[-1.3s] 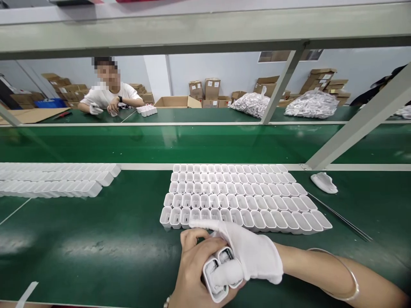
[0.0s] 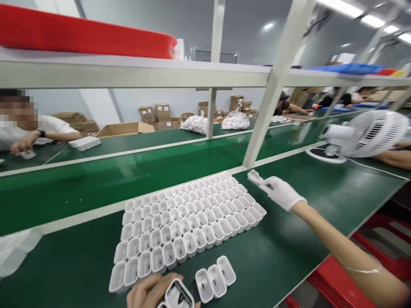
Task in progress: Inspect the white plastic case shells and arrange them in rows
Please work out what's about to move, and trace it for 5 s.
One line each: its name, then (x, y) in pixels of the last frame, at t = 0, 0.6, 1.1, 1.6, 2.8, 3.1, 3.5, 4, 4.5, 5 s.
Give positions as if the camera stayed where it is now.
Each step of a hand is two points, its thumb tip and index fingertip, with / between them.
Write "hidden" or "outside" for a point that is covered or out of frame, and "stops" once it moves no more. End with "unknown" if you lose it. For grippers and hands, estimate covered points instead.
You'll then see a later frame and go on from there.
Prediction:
pair of white cases with inserts: hidden outside outside outside (177, 301) (177, 303) (176, 307) outside stops
metal tweezers: hidden (167, 289) (199, 261) (192, 266) hidden hidden (196, 293) (195, 289) stops
right hand: (257, 187)/(259, 192) (193, 277)/(180, 300) (208, 276)/(183, 275) (201, 267)/(189, 270) unknown

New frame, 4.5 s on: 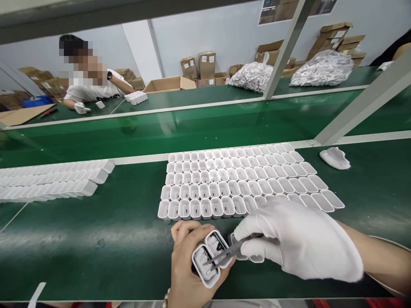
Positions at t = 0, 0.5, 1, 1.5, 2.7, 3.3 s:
metal tweezers: (232, 250) (234, 249) (232, 249) (231, 243) (231, 235) (231, 245)
right hand: (239, 246)/(243, 254) (242, 247)/(245, 250) (254, 230)/(254, 240) (258, 231)/(260, 247) (229, 242)/(235, 251) (244, 234)/(252, 250)

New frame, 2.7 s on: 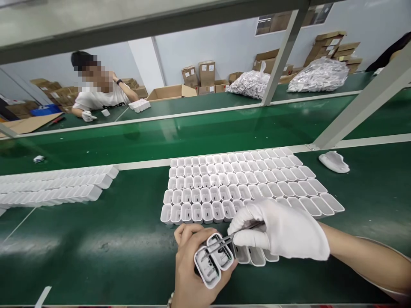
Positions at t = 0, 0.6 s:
metal tweezers: (231, 237) (231, 247)
right hand: (229, 243)/(235, 253) (244, 236)/(252, 252)

